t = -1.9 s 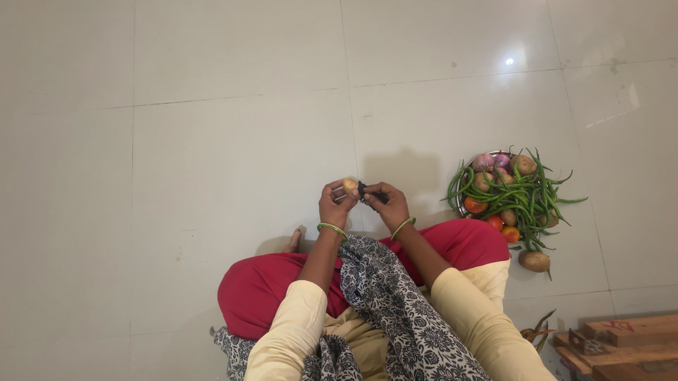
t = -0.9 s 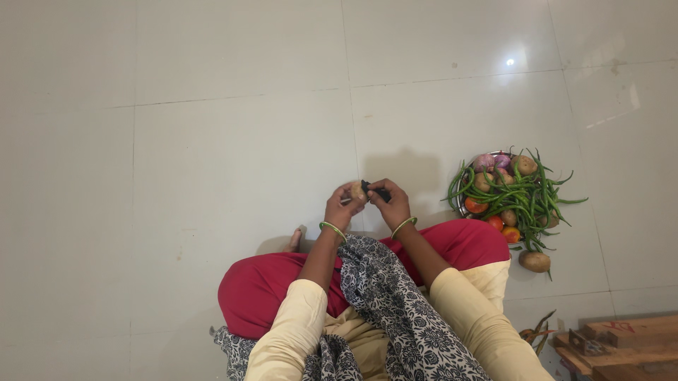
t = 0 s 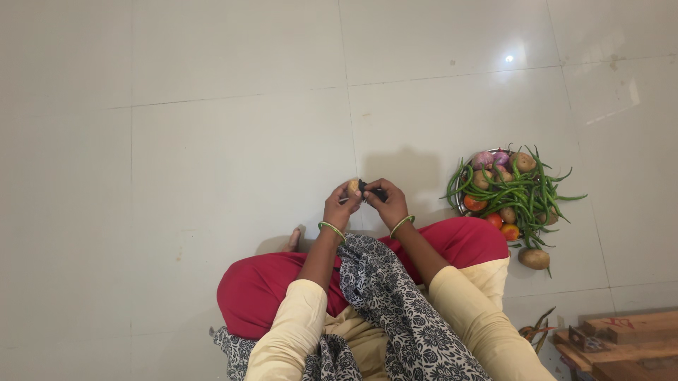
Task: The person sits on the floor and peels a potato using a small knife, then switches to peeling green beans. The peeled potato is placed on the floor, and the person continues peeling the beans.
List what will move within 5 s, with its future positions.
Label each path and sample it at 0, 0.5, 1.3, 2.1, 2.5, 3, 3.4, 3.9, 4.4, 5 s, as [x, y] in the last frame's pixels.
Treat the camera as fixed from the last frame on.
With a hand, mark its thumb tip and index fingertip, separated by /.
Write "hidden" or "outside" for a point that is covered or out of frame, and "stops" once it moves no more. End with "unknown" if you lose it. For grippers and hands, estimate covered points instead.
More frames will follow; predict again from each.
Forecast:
small light-brown potato: [355, 186] [356, 187] [364, 196] [347, 195] [362, 196] [359, 195] [354, 195] [362, 199] [352, 193] [356, 192]
small black cloth: [372, 190] [371, 201] [377, 198] [374, 193] [371, 192] [371, 205] [370, 200] [375, 196] [366, 195] [374, 199]
left hand: [358, 192]/[353, 182] [352, 188]/[352, 180] [356, 197]/[361, 189] [344, 194]/[341, 190] [357, 197]/[358, 189] [352, 194]/[353, 188] [352, 194]/[350, 190] [358, 196]/[358, 192] [351, 195]/[349, 190] [351, 196]/[350, 187]
right hand: [366, 194]/[368, 191] [370, 190]/[369, 191] [374, 188]/[371, 186] [381, 183]/[376, 176] [375, 190]/[369, 182] [369, 195]/[365, 187] [368, 202]/[365, 190] [373, 194]/[367, 187] [364, 202]/[362, 195] [370, 195]/[371, 192]

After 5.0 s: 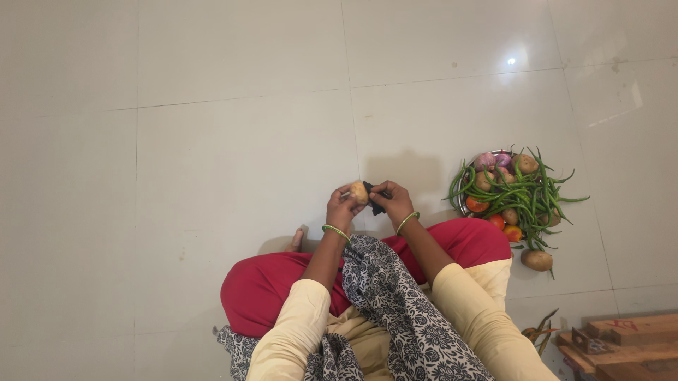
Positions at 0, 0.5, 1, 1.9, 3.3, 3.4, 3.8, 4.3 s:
small light-brown potato: [358, 192] [355, 190] [364, 192] [367, 194] [358, 187] [358, 187] [377, 200] [362, 191]
small black cloth: [376, 199] [371, 193] [379, 197] [379, 196] [377, 195] [378, 194] [384, 185] [371, 190]
left hand: [353, 195]/[352, 187] [357, 193]/[350, 185] [361, 194]/[356, 184] [365, 197]/[361, 186] [358, 192]/[351, 180] [358, 193]/[352, 180] [376, 204]/[375, 191] [361, 195]/[355, 183]
right hand: [372, 195]/[373, 192] [368, 199]/[369, 194] [375, 189]/[372, 183] [377, 185]/[373, 183] [372, 196]/[370, 185] [374, 194]/[374, 184] [384, 187]/[383, 179] [378, 184]/[369, 182]

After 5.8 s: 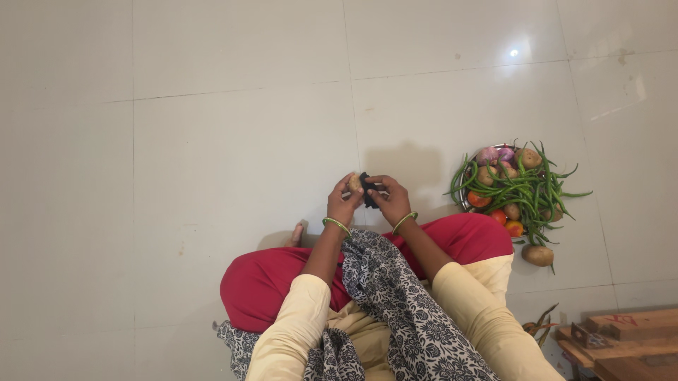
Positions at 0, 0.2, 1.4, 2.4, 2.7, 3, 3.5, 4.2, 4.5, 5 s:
small light-brown potato: [355, 183] [359, 188] [367, 194] [367, 193] [367, 189] [356, 184] [364, 193] [355, 187] [366, 193] [359, 184]
left hand: [361, 189]/[353, 173] [366, 194]/[360, 178] [368, 197]/[363, 182] [366, 196]/[366, 181] [364, 192]/[362, 179] [358, 188]/[349, 177] [362, 197]/[361, 183] [357, 190]/[349, 180] [367, 198]/[363, 186] [358, 187]/[352, 178]

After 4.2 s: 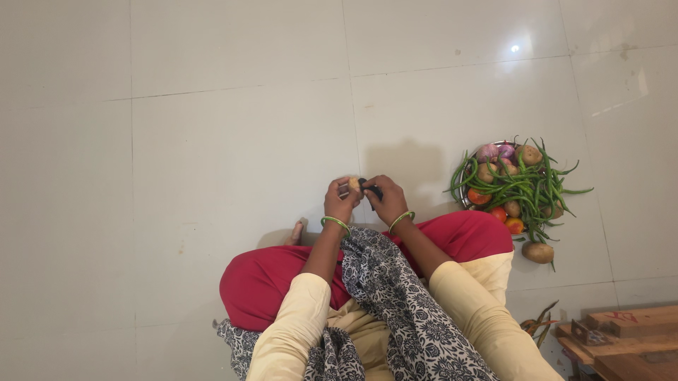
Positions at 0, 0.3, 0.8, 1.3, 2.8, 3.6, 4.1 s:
small light-brown potato: [355, 185] [366, 192] [359, 183] [369, 189] [352, 181] [359, 183] [363, 188]
left hand: [357, 188]/[349, 179] [367, 197]/[363, 185] [358, 185]/[352, 177] [366, 193]/[362, 181] [353, 182]/[344, 176] [355, 189]/[351, 176] [366, 193]/[361, 177]
right hand: [367, 192]/[367, 184] [370, 184]/[369, 180] [370, 181]/[368, 178] [377, 180]/[375, 176] [367, 189]/[368, 184] [372, 183]/[371, 180] [374, 183]/[373, 179]

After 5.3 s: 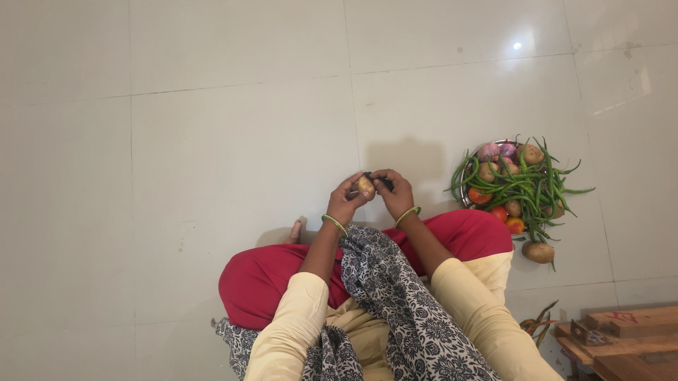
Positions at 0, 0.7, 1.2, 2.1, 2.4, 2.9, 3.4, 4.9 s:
small light-brown potato: [364, 185] [354, 179] [363, 184] [365, 188] [359, 182] [352, 179] [362, 186] [355, 182]
left hand: [367, 194]/[362, 173] [358, 190]/[352, 169] [362, 192]/[357, 172] [365, 193]/[357, 172] [357, 188]/[349, 171] [359, 188]/[351, 170] [365, 195]/[359, 176] [355, 188]/[344, 176]

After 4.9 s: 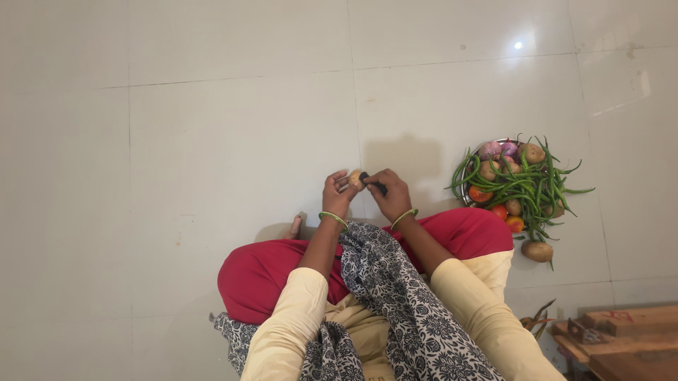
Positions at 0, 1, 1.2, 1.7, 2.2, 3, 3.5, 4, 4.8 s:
small light-brown potato: [356, 179] [357, 176] [352, 175] [362, 179] [347, 171] [367, 171] [366, 167] [368, 176] [362, 182]
small black cloth: [374, 184] [375, 184] [371, 187] [380, 179] [364, 193] [378, 170] [376, 174] [378, 181] [371, 183]
left hand: [356, 185]/[344, 173] [352, 178]/[350, 166] [354, 177]/[347, 168] [361, 185]/[358, 171] [347, 180]/[341, 165] [367, 178]/[360, 162] [370, 177]/[361, 161] [367, 184]/[364, 164] [367, 188]/[366, 173]
right hand: [369, 186]/[368, 180] [370, 183]/[370, 178] [365, 189]/[366, 183] [374, 179]/[375, 174] [362, 190]/[362, 183] [381, 175]/[381, 157] [378, 176]/[378, 167] [382, 174]/[380, 170] [375, 180]/[369, 170]

